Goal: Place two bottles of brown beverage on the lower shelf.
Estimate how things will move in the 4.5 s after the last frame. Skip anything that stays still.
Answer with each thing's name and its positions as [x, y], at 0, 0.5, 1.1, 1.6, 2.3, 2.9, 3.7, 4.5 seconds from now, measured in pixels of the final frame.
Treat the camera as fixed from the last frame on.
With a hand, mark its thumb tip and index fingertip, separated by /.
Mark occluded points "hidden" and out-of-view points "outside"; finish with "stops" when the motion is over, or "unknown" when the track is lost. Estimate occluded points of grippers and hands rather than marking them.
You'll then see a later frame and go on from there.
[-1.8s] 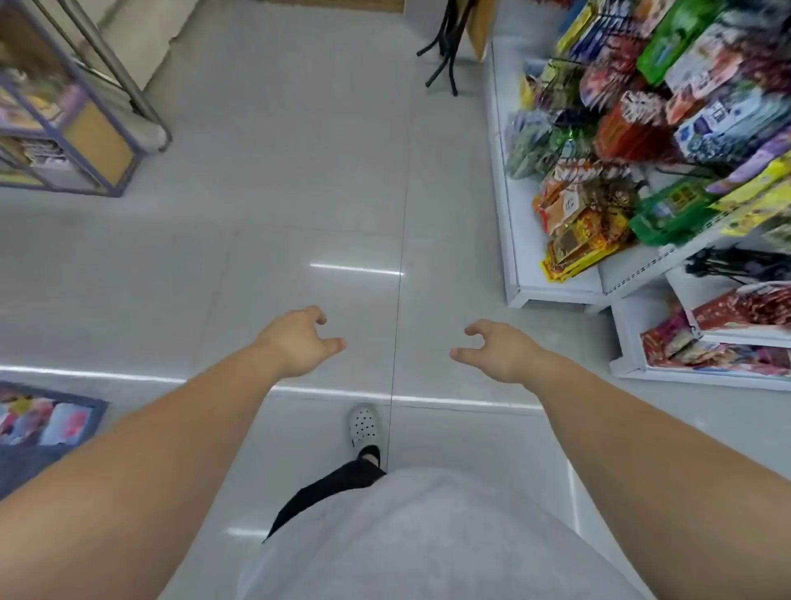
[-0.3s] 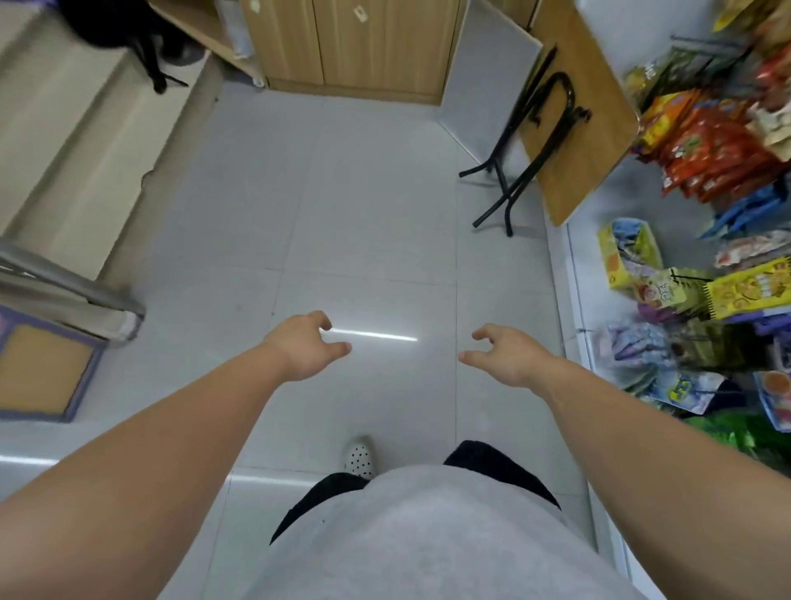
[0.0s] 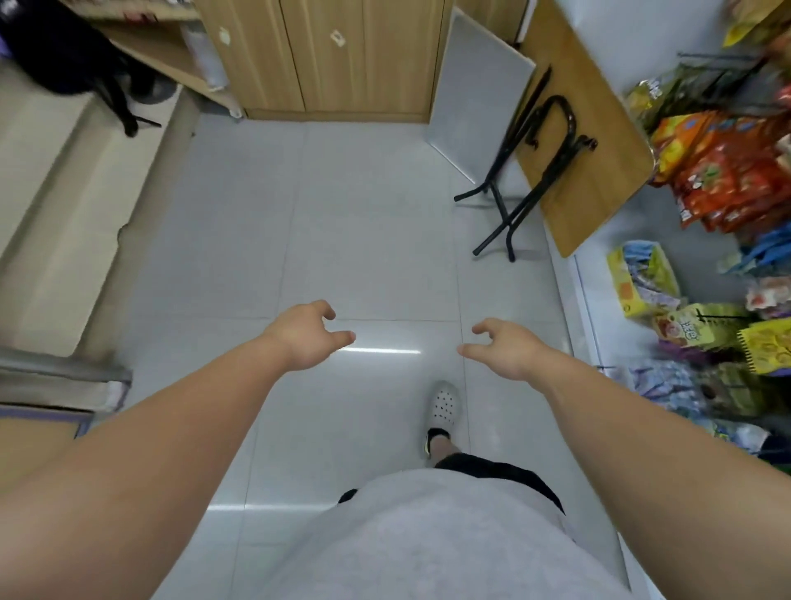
left hand: [353, 332]/[331, 315] [372, 155]/[350, 155] [349, 16]/[336, 24] outside outside outside outside outside
right hand: [457, 346]/[472, 329] [451, 153]/[461, 155] [414, 20]/[429, 31] outside outside outside outside outside

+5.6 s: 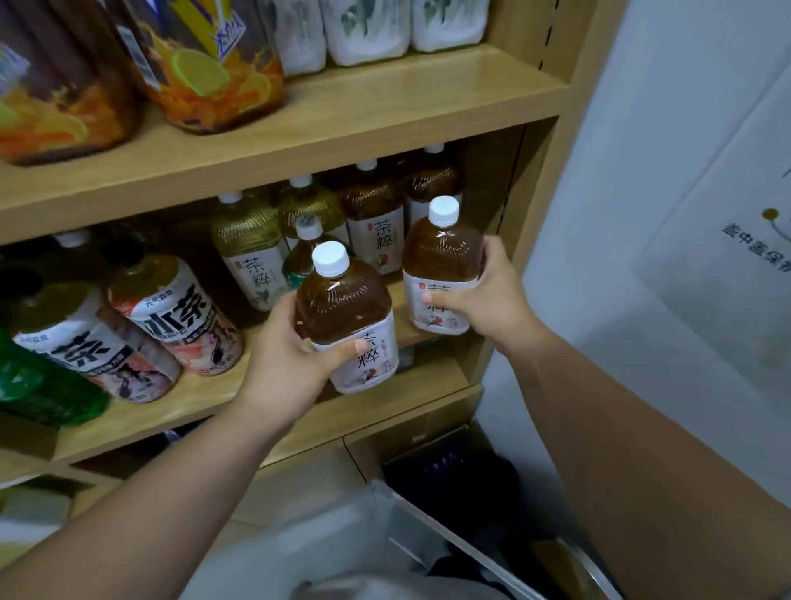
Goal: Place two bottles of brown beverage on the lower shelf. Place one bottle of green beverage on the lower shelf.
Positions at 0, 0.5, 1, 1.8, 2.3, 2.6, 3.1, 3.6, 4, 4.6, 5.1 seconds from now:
brown tea bottle with white label: [349, 322] [359, 310] [358, 317] [361, 315] [402, 268] [398, 255] [390, 239] [392, 239] [405, 236] stops
brown tea bottle with white label: [441, 268] [441, 265] [437, 256] [449, 226] [458, 223] stops
green-label jasmine tea bottle: [307, 254] [307, 254] [307, 254] [307, 254] [307, 254] [307, 254] [307, 254] [307, 254] [307, 254] [315, 281] [279, 337]
left hand: [369, 346]/[332, 291] [383, 327]/[340, 286] [393, 330]/[337, 290] [386, 330]/[341, 294] [430, 279]/[395, 264] [405, 268]/[397, 260] [389, 258]/[383, 259] [397, 279]/[382, 260] [316, 312]/[295, 297] [323, 299]/[289, 260] [313, 361]/[291, 298]
right hand: [422, 301]/[461, 248] [439, 294]/[487, 243] [427, 306]/[420, 257] [438, 285]/[447, 234] [424, 293]/[438, 253] [427, 274]/[459, 241] [412, 269]/[469, 223] [412, 278]/[465, 223] [378, 312]/[388, 282] [333, 290]/[349, 255] [328, 353]/[346, 306]

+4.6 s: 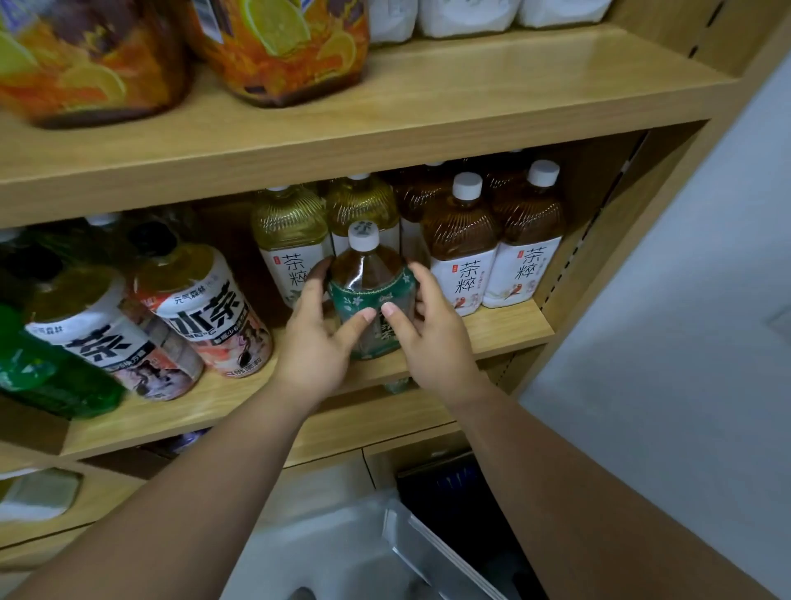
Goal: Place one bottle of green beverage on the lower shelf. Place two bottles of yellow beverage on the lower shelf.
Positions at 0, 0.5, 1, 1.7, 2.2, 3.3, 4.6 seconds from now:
green-label jasmine tea bottle: [370, 294] [333, 362] [414, 472] [455, 419] [459, 404] [470, 370] [472, 373]
left hand: [370, 310]/[335, 261] [355, 385]/[337, 309] [417, 497]/[397, 417] [457, 422]/[445, 383] [455, 406]/[442, 369] [425, 411]/[393, 378] outside/[42, 533]
right hand: [383, 302]/[402, 262] [374, 378]/[401, 326] [438, 486]/[463, 435] [467, 417]/[476, 397] [446, 416]/[485, 391] [461, 383]/[487, 363] [187, 568]/[229, 486]

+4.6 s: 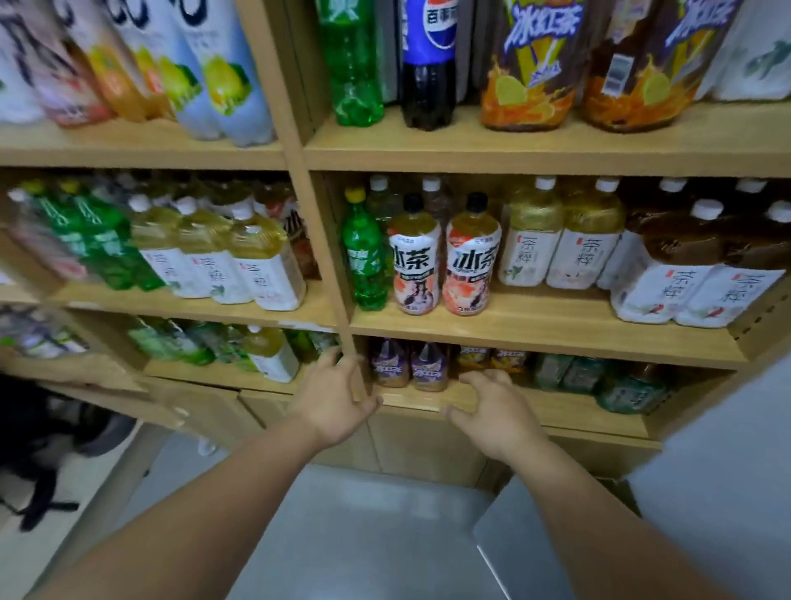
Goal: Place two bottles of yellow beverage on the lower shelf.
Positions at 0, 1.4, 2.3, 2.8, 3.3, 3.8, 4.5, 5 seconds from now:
yellow tea bottle with white label: [213, 254] [160, 239] [158, 261] [264, 273] [487, 285] [547, 280] [547, 276] [543, 274]
yellow tea bottle with white label: [265, 260] [222, 249] [236, 288] [387, 310] [597, 283] [607, 284] [599, 275] [592, 255]
left hand: [382, 395]/[360, 355] [199, 259]/[185, 214] [203, 283]/[195, 236] [300, 309]/[286, 248] [488, 314]/[474, 255] [547, 302]/[529, 248] [533, 298]/[515, 240] [531, 295]/[515, 243]
right hand: [441, 402]/[460, 372] [233, 256]/[255, 231] [246, 297]/[272, 247] [390, 327]/[410, 264] [585, 293]/[605, 238] [596, 290]/[622, 238] [572, 322]/[608, 258] [581, 301]/[608, 239]

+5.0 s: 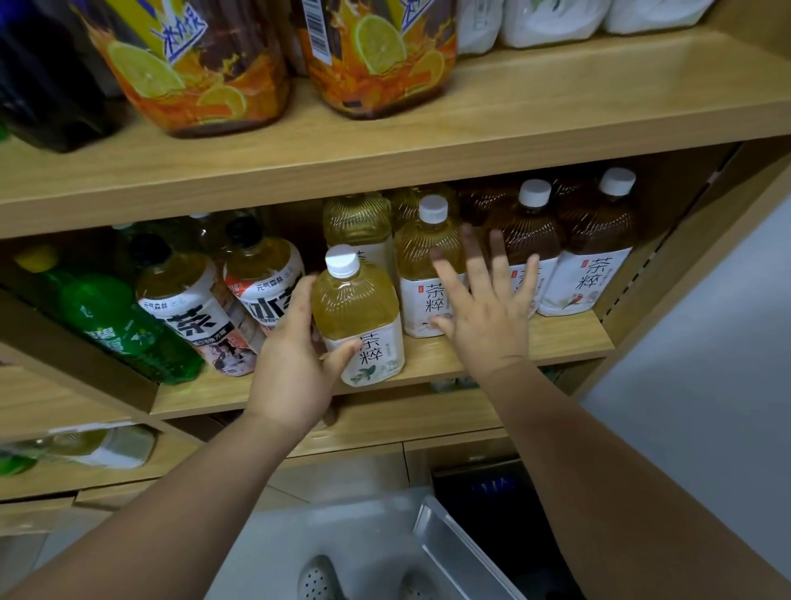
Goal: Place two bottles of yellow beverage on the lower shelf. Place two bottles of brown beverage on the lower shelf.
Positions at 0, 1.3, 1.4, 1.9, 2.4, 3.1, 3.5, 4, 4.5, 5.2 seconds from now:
yellow tea bottle with white label: [357, 318] [376, 279] [384, 284] stops
yellow tea bottle with white label: [430, 267] [447, 268] [453, 277] stops
iced black tea bottle with yellow cap: [185, 59] [185, 59] [185, 59] [185, 59] outside outside outside outside [79, 476] [322, 459]
iced black tea bottle with yellow cap: [377, 52] [377, 52] [377, 52] [377, 52] outside outside outside [316, 126] [335, 511] [405, 452]
left hand: [357, 341]/[322, 276] [365, 317]/[349, 265] [357, 326]/[338, 261] [135, 104]/[78, 31] outside outside outside outside [50, 574]/[12, 461] [323, 495]/[305, 445]
right hand: [437, 317]/[443, 245] [455, 326]/[477, 249] [452, 315]/[474, 248] [382, 95]/[409, 51] outside outside [345, 9]/outside [235, 317]/[369, 156] outside/[359, 504] [394, 493]/[415, 457]

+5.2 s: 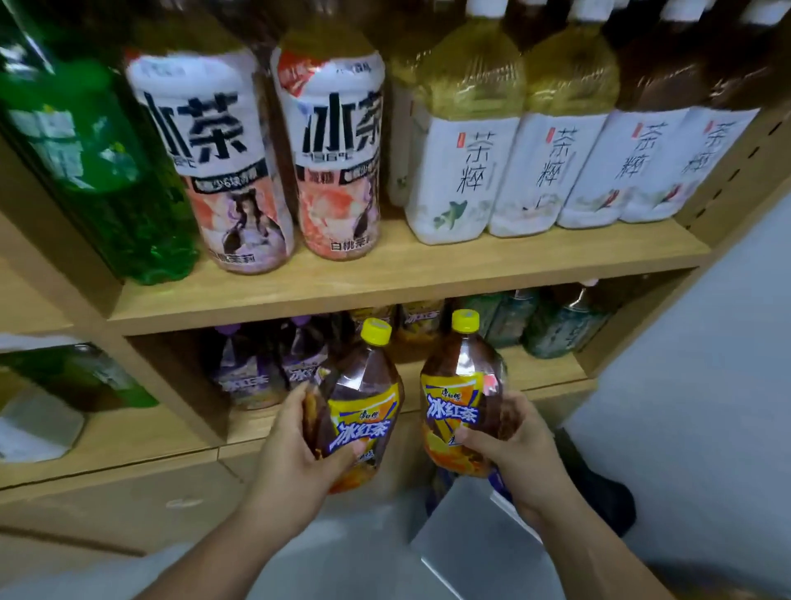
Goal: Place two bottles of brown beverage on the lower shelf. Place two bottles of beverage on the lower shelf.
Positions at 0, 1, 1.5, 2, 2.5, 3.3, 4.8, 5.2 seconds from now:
iced black tea bottle with yellow cap: [356, 408] [377, 374] [379, 371] [375, 346] [376, 348] [376, 348] hidden hidden
iced black tea bottle with yellow cap: [462, 396] [448, 347] [443, 343] [444, 342] [432, 325] [432, 339] hidden hidden
peach iced tea bottle with black cap: [216, 148] [216, 148] [216, 148] [216, 148] [216, 148] [216, 148] [292, 204] [302, 220]
peach iced tea bottle with black cap: [334, 139] [334, 139] [334, 139] [334, 139] [334, 139] [334, 139] [336, 126] [353, 125]
left hand: [364, 453]/[334, 388] [387, 404]/[337, 361] [386, 397]/[374, 348] [378, 369]/[367, 323] [381, 370]/[366, 323] [370, 397]/[363, 336] [256, 138]/[164, 16] [269, 151]/[204, 76]
right hand: [458, 444]/[477, 400] [438, 383]/[462, 348] [447, 388]/[461, 357] [447, 379]/[461, 355] [438, 356]/[448, 340] [434, 357]/[468, 339] [313, 139]/[364, 48] [328, 142]/[387, 70]

